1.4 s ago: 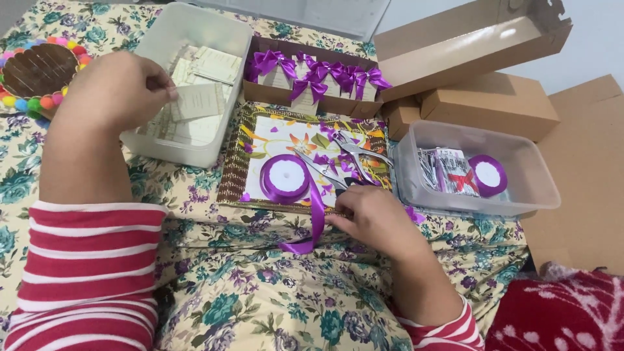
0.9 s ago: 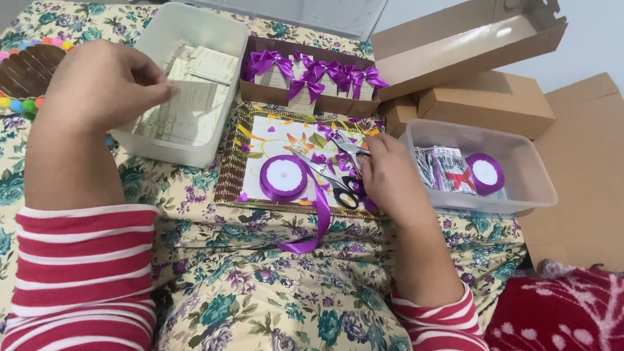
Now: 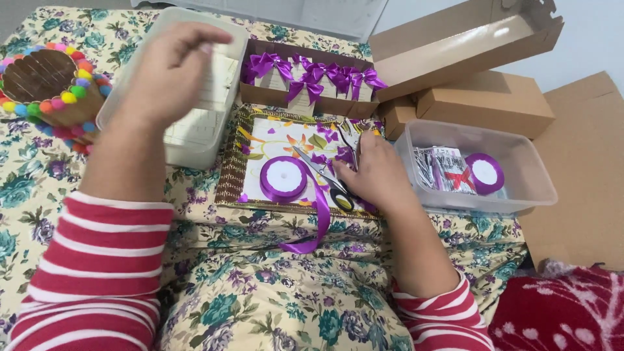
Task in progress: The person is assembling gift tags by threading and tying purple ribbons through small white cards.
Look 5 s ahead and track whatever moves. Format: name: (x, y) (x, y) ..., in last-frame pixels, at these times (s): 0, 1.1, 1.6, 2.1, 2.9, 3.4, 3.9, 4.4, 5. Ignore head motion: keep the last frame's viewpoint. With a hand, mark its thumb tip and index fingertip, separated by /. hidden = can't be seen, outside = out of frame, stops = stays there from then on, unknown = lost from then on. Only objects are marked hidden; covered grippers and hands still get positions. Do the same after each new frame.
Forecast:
small white card: (216, 82) (317, 114) (315, 115) (316, 116) (318, 119) (319, 120) (306, 106) (318, 122) (327, 152)
left hand: (205, 48)/(226, 37) (327, 113)/(322, 94) (324, 112)/(322, 94) (320, 103)/(321, 95) (321, 108)/(323, 99) (320, 109)/(322, 99) (305, 98)/(311, 87) (311, 113)/(312, 108) (321, 140)/(327, 132)
right hand: (337, 163)/(364, 154) (357, 155)/(343, 156) (359, 160)/(345, 160) (357, 160)/(345, 160) (353, 164)/(346, 166) (354, 161)/(346, 164) (350, 155)/(355, 135) (331, 166)/(332, 162) (351, 123)/(357, 119)

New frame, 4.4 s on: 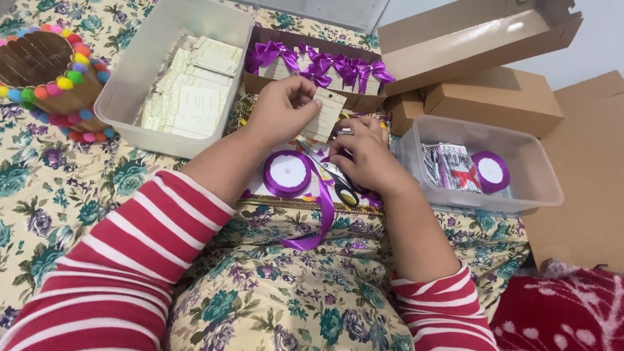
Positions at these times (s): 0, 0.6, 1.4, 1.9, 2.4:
small white card: (323, 115) (331, 146) (333, 145) (333, 146) (327, 149)
left hand: (316, 105)/(317, 101) (326, 133)/(331, 126) (327, 132)/(333, 122) (333, 129)/(336, 123) (334, 128)/(336, 125)
right hand: (334, 160)/(336, 157) (357, 117)/(363, 113) (353, 121)/(355, 118) (353, 127)/(352, 122) (345, 132)/(357, 116)

